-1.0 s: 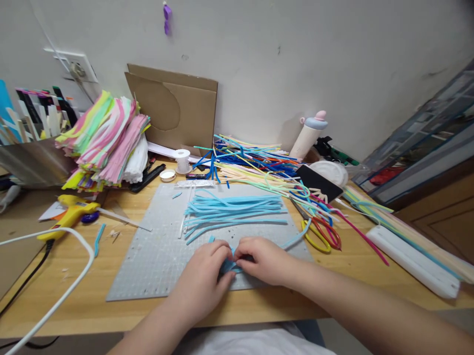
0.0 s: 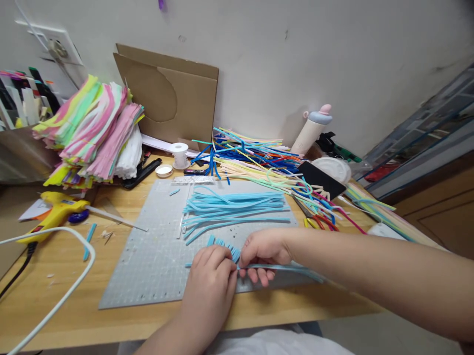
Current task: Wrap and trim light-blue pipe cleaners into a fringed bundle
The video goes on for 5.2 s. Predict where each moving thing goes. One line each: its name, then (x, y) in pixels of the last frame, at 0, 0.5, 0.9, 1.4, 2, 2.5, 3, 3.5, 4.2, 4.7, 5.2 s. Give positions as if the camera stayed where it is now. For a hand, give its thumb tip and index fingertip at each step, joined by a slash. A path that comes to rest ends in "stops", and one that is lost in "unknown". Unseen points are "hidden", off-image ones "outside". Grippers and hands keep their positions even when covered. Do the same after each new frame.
long light-blue pipe cleaner: (280, 267) (294, 281) (295, 291) (289, 236) (295, 307) (296, 305) (297, 303) (294, 309) (263, 289) (245, 277) (288, 285)
right hand: (243, 269)/(243, 279) (241, 268)/(241, 277) (244, 276)/(247, 279) (246, 282)/(249, 287) (244, 275)/(244, 285) (247, 277)/(246, 280) (245, 275)/(243, 287) (243, 278)/(246, 286) (246, 283)/(248, 287) (252, 276)/(252, 283) (249, 276)/(247, 287)

